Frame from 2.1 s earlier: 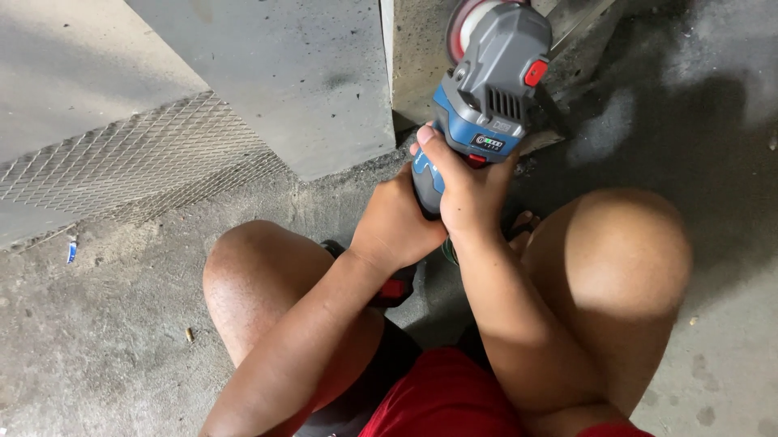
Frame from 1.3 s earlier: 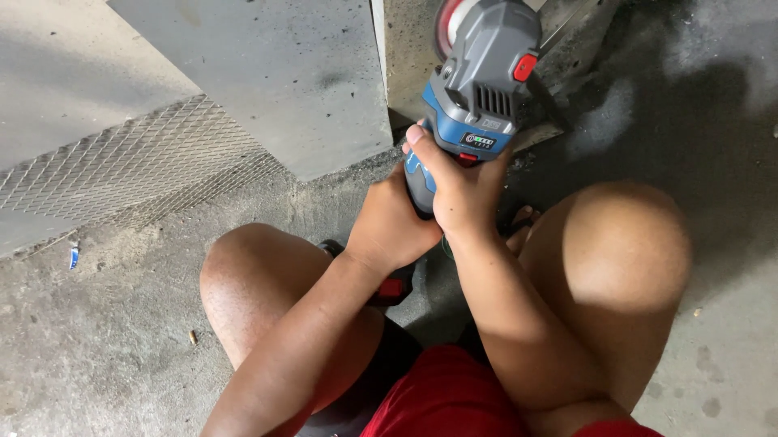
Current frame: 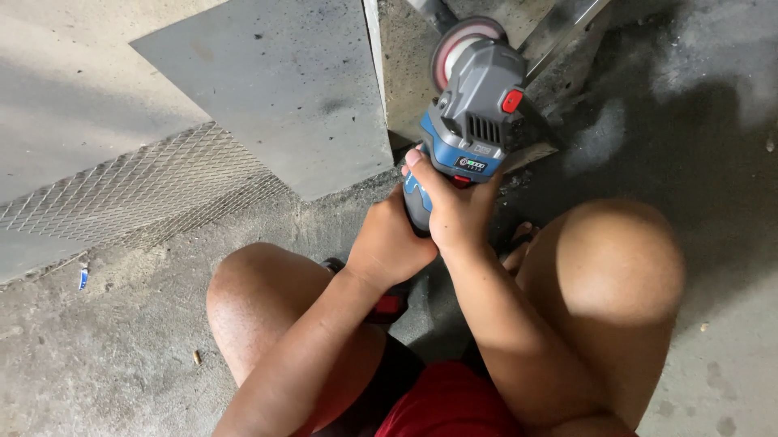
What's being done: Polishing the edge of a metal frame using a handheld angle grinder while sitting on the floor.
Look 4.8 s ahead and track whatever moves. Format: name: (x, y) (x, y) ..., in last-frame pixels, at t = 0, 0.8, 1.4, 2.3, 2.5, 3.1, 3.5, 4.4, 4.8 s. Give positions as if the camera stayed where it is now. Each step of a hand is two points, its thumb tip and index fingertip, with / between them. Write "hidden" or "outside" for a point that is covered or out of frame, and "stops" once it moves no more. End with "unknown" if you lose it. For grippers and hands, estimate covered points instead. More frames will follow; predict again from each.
blue and grey angle grinder: (462, 146) (462, 144) (465, 148) (459, 143) (461, 146) (463, 147) (458, 144) (446, 136) (453, 138)
right hand: (400, 151)/(438, 136) (404, 149)/(449, 132) (405, 151)/(449, 134) (401, 147)/(445, 130) (399, 149)/(441, 133) (402, 149)/(449, 134) (406, 149)/(448, 133) (383, 141)/(410, 127) (391, 148)/(421, 128)

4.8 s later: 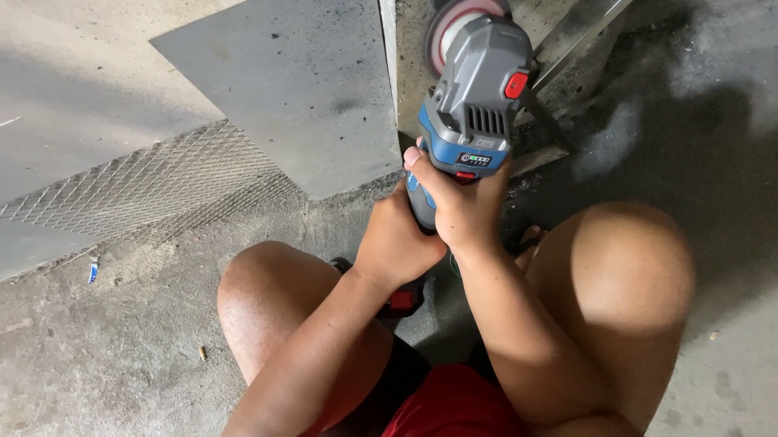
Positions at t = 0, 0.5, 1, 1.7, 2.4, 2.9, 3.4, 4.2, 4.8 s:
blue and grey angle grinder: (463, 140) (470, 145) (472, 147) (444, 141) (455, 140) (460, 141) (466, 144) (477, 137) (477, 131)
left hand: (444, 229)/(427, 193) (448, 233)/(426, 196) (453, 235)/(432, 202) (442, 226)/(422, 203) (443, 228)/(421, 200) (443, 231)/(425, 198) (450, 236)/(427, 200) (460, 228)/(434, 195) (462, 227)/(431, 188)
right hand: (402, 150)/(432, 130) (411, 152)/(443, 134) (413, 151)/(451, 137) (390, 154)/(417, 133) (393, 144)/(424, 129) (398, 147)/(430, 131) (406, 149)/(441, 133) (411, 143)/(460, 129) (407, 139)/(451, 121)

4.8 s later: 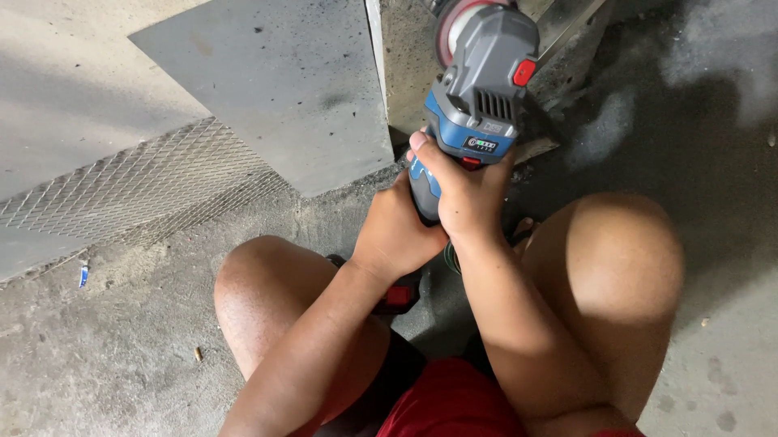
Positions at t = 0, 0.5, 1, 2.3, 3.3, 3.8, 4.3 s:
right hand: (400, 133)/(444, 114) (404, 127)/(465, 116) (415, 132)/(463, 116) (395, 129)/(445, 109) (414, 134)/(463, 115) (417, 140)/(463, 122) (396, 137)/(417, 135)

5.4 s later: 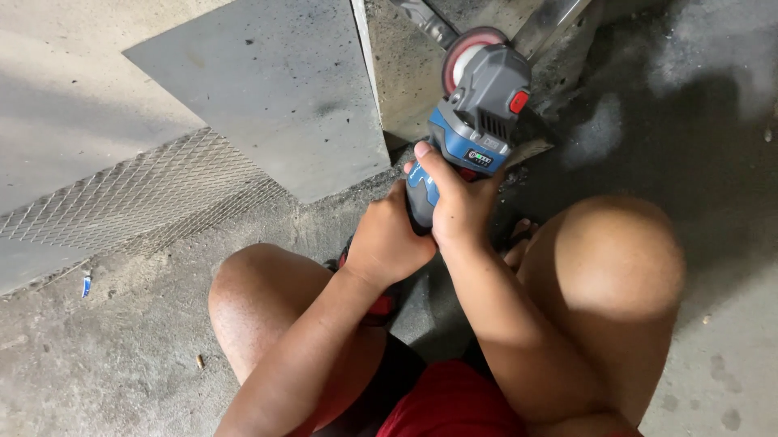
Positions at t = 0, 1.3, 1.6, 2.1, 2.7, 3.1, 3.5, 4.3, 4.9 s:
blue and grey angle grinder: (468, 140) (468, 129) (475, 135) (477, 132) (470, 136) (471, 138) (459, 123) (452, 129) (466, 140)
left hand: (432, 235)/(414, 194) (443, 227)/(414, 184) (438, 231)/(414, 189) (441, 231)/(422, 184) (441, 227)/(416, 185) (443, 229)/(417, 186) (441, 220)/(415, 177) (437, 222)/(413, 181) (445, 227)/(420, 188)
right hand: (421, 143)/(461, 134) (399, 140)/(448, 121) (419, 135)/(460, 124) (418, 132)/(472, 120) (410, 136)/(447, 120) (419, 142)/(462, 131) (392, 131)/(433, 111) (388, 144)/(419, 122) (404, 152)/(453, 131)

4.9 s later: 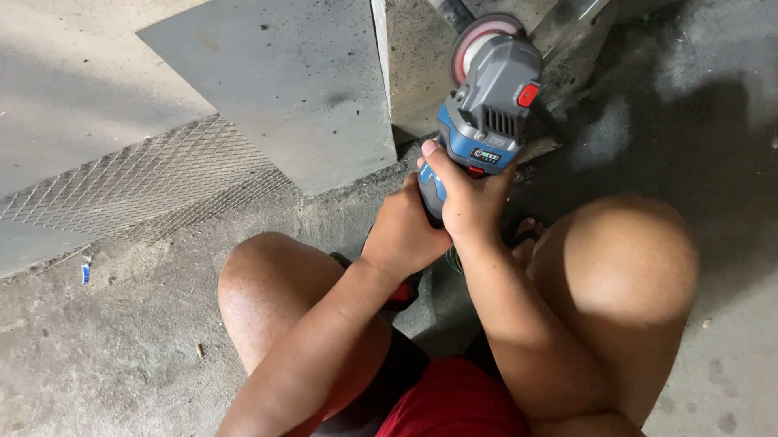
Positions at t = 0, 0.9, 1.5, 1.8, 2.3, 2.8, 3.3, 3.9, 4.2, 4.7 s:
right hand: (414, 147)/(464, 127) (436, 140)/(470, 134) (436, 138)/(473, 131) (439, 143)/(474, 134) (442, 142)/(477, 132) (443, 138)/(481, 132) (437, 140)/(476, 128) (441, 146)/(472, 138) (434, 145)/(464, 135) (437, 143)/(465, 132)

